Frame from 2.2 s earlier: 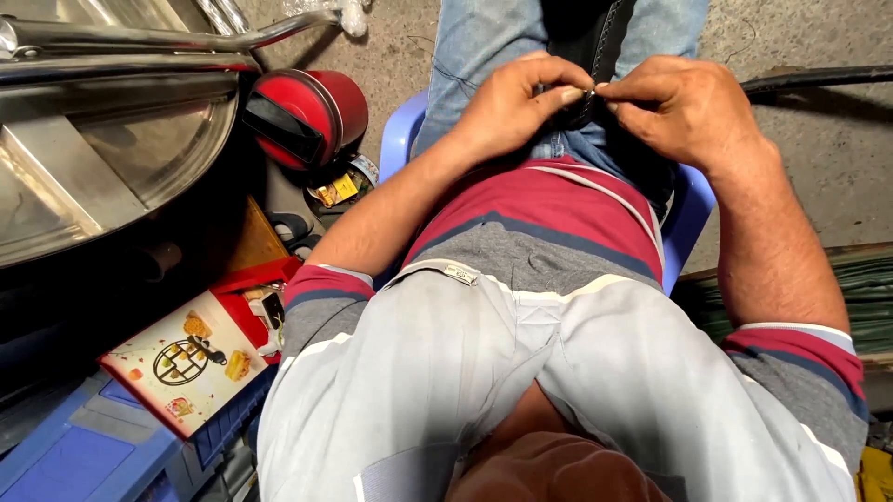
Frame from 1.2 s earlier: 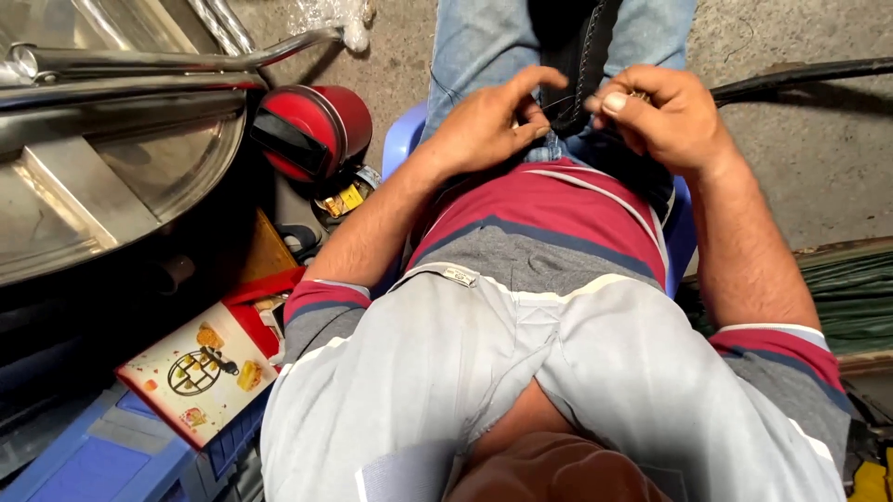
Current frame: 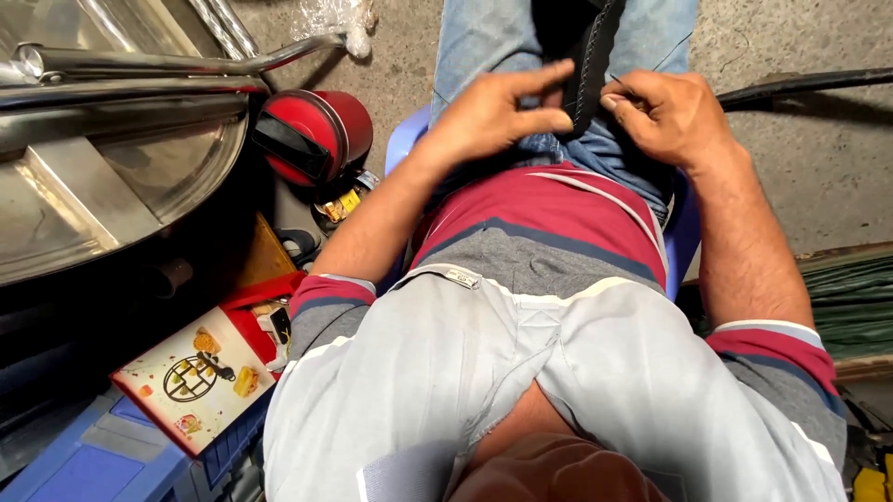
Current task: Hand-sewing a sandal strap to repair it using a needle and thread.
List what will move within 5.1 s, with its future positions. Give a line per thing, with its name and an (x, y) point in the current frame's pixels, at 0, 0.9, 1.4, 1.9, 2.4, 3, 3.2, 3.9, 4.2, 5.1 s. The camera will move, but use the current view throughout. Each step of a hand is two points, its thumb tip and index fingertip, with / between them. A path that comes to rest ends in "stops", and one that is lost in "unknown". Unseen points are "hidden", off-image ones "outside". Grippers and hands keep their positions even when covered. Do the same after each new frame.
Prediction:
wooden-handled stitching awl: (622, 95) (602, 96) (598, 94) (602, 96) (627, 95) (603, 93) (616, 94) (668, 97) (663, 91) (810, 64)
thin black thread: (577, 83) (504, 78) (465, 72) (466, 77) (479, 79) (449, 70) (455, 73) (572, 79) (613, 82) (561, 98)
left hand: (562, 109)/(574, 64) (439, 35)/(427, 30) (576, 113)/(576, 104) (586, 110)/(582, 109) (606, 117)/(603, 106) (552, 123)/(555, 125) (583, 91)/(595, 89) (572, 98)/(609, 64) (564, 128)/(594, 65) (543, 74)/(546, 89)
right hand: (612, 99)/(612, 95) (624, 103)/(597, 90) (622, 104)/(596, 84) (618, 100)/(599, 84) (645, 101)/(626, 87) (616, 104)/(601, 85) (614, 103)/(600, 85) (638, 108)/(645, 88) (622, 110)/(626, 112) (702, 46)/(706, 49)

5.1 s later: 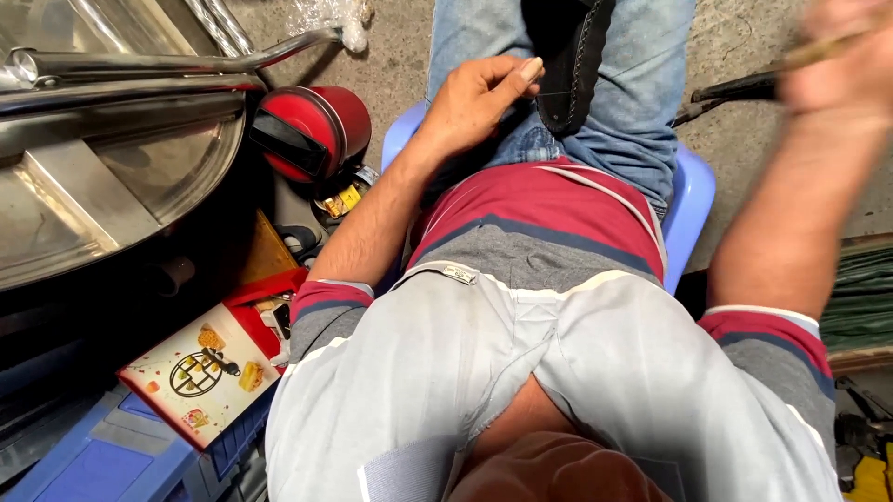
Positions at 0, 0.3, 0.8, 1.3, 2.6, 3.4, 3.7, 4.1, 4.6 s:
black sandal: (567, 59) (567, 59) (567, 59) (573, 59) (573, 49) (572, 41) (572, 37) (577, 49) (573, 51)
wooden-handled stitching awl: (806, 56) (659, 69) (632, 76) (628, 83) (601, 85) (632, 86) (643, 86) (660, 87) (580, 97)
thin black thread: (555, 93) (615, 79) hidden hidden hidden hidden hidden (599, 87) (549, 90)
left hand: (535, 70)/(540, 85) (536, 110)/(546, 104) (525, 89)/(538, 86) (565, 112)/(579, 55) (581, 100)/(582, 96) (575, 90)/(587, 81) (561, 100)/(588, 73) (570, 82)/(607, 49) (555, 100)/(541, 80)
right hand: (697, 39)/(702, 41) (718, 48)/(716, 50) (609, 88)/(604, 80) (611, 96)/(618, 89) (616, 93)/(598, 75) (605, 98)/(593, 79) (606, 100)/(593, 82) (623, 97)/(626, 77) (563, 104)/(564, 90)

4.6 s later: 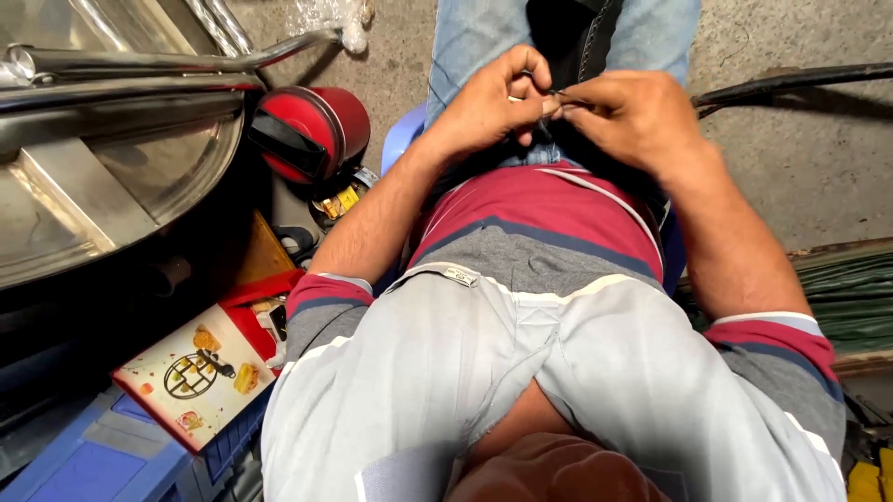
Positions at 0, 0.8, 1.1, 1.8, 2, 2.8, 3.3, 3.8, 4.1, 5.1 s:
wooden-handled stitching awl: (580, 102) (636, 82) (641, 80) (616, 87) (636, 107) (604, 85) (599, 85) (609, 83) (602, 78) hidden
thin black thread: (550, 95) hidden hidden (561, 84) (484, 58) (499, 73) (460, 72) (465, 77) (464, 74) (456, 84)
left hand: (556, 104)/(542, 85) (543, 124)/(558, 138) (564, 109)/(579, 67) outside (457, 21)/(467, 29) (403, 36)/(403, 38) (580, 96)/(577, 89) (593, 97)/(593, 87) (591, 96)/(591, 88) (572, 86)/(615, 47)
right hand: (563, 109)/(564, 95) (611, 85)/(615, 84) (612, 82)/(612, 81) (628, 99)/(610, 78) (614, 128)/(620, 104) (629, 95)/(603, 78) (630, 92)/(600, 73) (629, 92)/(608, 71) (618, 80)/(605, 74) (639, 110)/(606, 78)

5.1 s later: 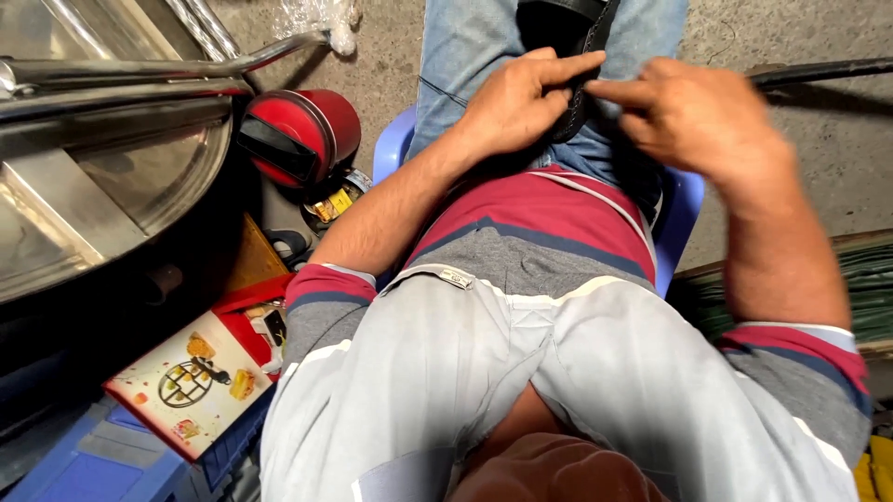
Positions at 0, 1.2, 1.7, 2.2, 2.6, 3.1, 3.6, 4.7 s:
wooden-handled stitching awl: hidden hidden (630, 86) (626, 89) (622, 72) (594, 86) (593, 83) hidden
thin black thread: (444, 92) (556, 94) (667, 56) (670, 54) (621, 68) (555, 88) (455, 58) (447, 56)
left hand: (560, 93)/(601, 55) (538, 92)/(547, 86) (523, 139)/(530, 155) (546, 95)/(570, 70) (566, 109)/(571, 100) (516, 65)/(525, 44) (577, 96)/(572, 89) (563, 81)/(574, 75)

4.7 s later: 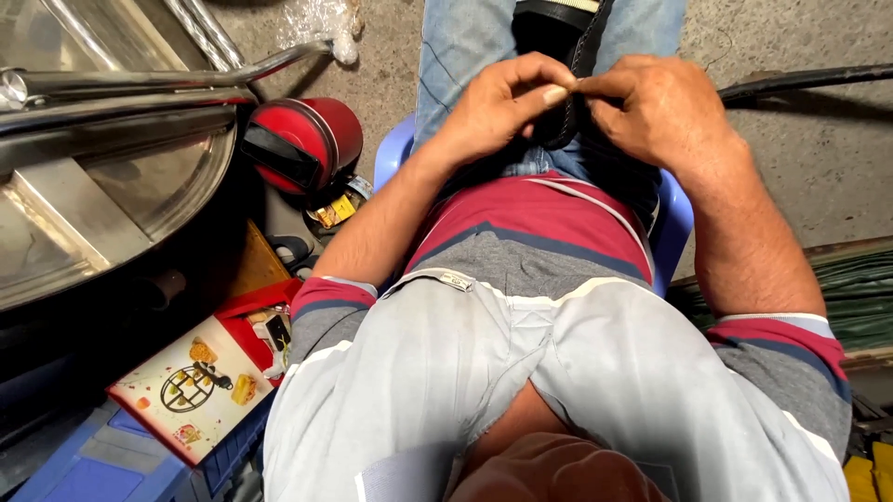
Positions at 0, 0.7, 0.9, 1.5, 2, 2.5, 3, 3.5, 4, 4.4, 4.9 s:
wooden-handled stitching awl: hidden (637, 100) (627, 102) (744, 43) (619, 79) (628, 83) (613, 73) (592, 85) stops
thin black thread: (444, 67) (443, 72) (443, 72) (550, 93) (676, 43) (673, 50) (538, 77) (450, 57) (448, 75) (446, 75) (524, 80)
left hand: (557, 89)/(567, 84) (552, 95)/(590, 58) (553, 115)/(584, 65) (537, 84)/(534, 93) (539, 124)/(553, 128) (550, 109)/(569, 76) (494, 47)/(499, 60) (557, 99)/(557, 77) (577, 98)/(577, 89) (573, 100)/(573, 94) (557, 82)/(564, 71)
right hand: (592, 101)/(580, 82) (607, 107)/(612, 90) (595, 105)/(602, 107) outside/(780, 7) (600, 85)/(607, 78) (597, 89)/(603, 88) (617, 99)/(603, 63) (622, 97)/(589, 79) (602, 94)/(589, 71) (603, 86)/(588, 74) (599, 95)/(585, 79)

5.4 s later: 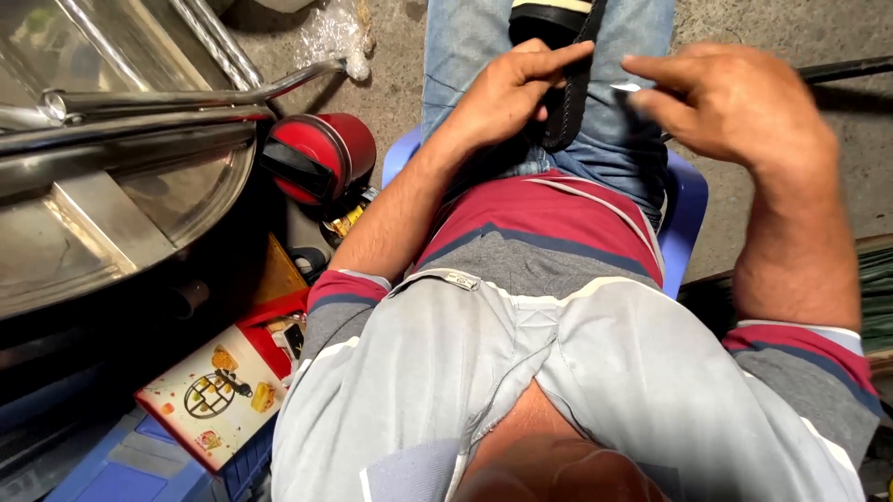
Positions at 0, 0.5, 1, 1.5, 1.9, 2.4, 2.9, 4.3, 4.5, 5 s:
wooden-handled stitching awl: (639, 88) (644, 81) (622, 87) (620, 79) (619, 72) (623, 74) (617, 54) (589, 76) (587, 73) hidden
thin black thread: (597, 84) (577, 86) (555, 88) (555, 85) (540, 75) (520, 63) (500, 51) (449, 67) (449, 71) (446, 54)
left hand: (539, 90)/(589, 47) (548, 88)/(584, 52) (548, 114)/(563, 49) (535, 84)/(540, 92) (527, 108)/(539, 115) (545, 95)/(566, 62) (465, 30)/(478, 21) (572, 89)/(571, 85) (574, 89)/(572, 85) (561, 78)/(564, 84)
right hand: (638, 103)/(629, 60) (603, 75)/(606, 82) (592, 87)/(576, 90) unknown

